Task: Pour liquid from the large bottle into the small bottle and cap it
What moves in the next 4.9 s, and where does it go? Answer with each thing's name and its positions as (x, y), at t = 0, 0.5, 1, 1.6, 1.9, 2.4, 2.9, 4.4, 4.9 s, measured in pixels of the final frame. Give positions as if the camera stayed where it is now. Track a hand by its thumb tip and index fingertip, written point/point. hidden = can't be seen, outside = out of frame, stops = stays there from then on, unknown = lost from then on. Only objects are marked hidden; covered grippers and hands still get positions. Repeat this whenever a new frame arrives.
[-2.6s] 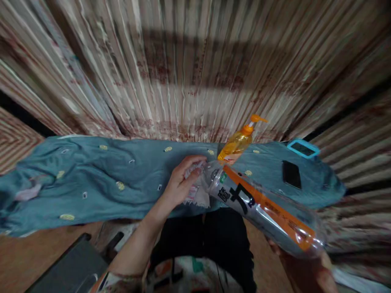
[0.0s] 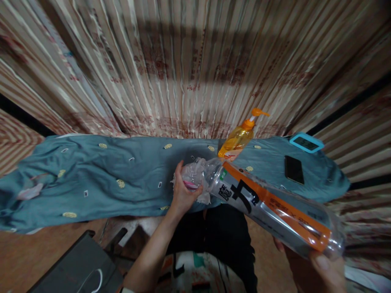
right hand: (310, 244)/(292, 229) (303, 246)/(295, 222) (299, 252)/(294, 219) (297, 255)/(298, 218) (297, 254)/(299, 218) (294, 259)/(298, 220) (293, 255)/(297, 217) (298, 259)/(298, 220) (302, 258)/(298, 217)

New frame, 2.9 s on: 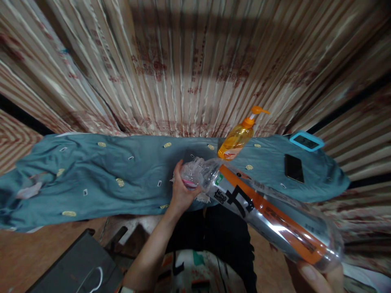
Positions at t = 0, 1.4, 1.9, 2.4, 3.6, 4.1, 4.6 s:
right hand: (292, 254)/(296, 215) (297, 257)/(298, 219) (301, 256)/(297, 215) (301, 256)/(298, 216) unknown

